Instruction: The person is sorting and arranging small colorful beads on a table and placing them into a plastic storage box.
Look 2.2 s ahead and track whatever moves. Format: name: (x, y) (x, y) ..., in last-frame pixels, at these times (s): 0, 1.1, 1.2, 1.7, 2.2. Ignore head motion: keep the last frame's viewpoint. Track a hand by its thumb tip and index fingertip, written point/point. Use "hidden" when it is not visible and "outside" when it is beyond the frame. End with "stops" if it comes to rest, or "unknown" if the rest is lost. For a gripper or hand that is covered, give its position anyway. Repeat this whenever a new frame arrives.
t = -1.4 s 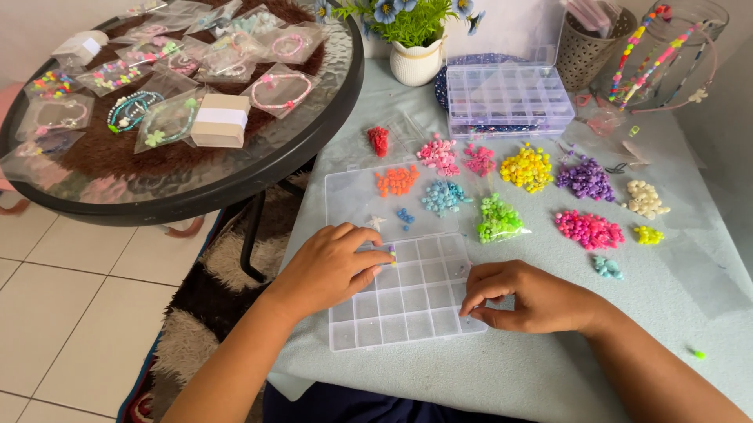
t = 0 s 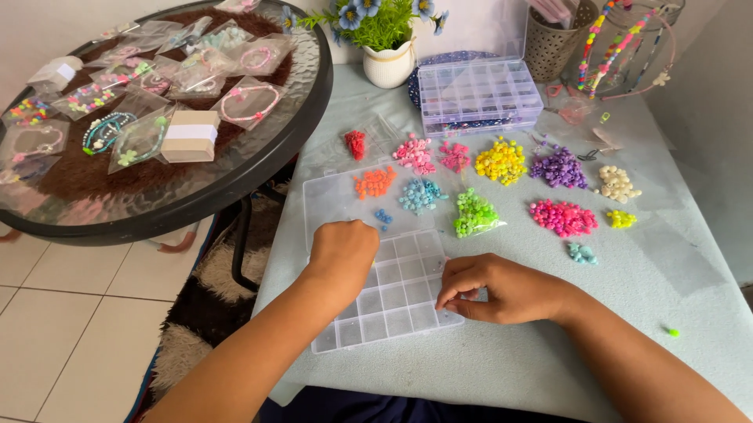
left hand: (351, 249)/(352, 265) (346, 245)/(353, 258) (345, 243)/(350, 258) (338, 236)/(342, 250) (348, 243)/(351, 257)

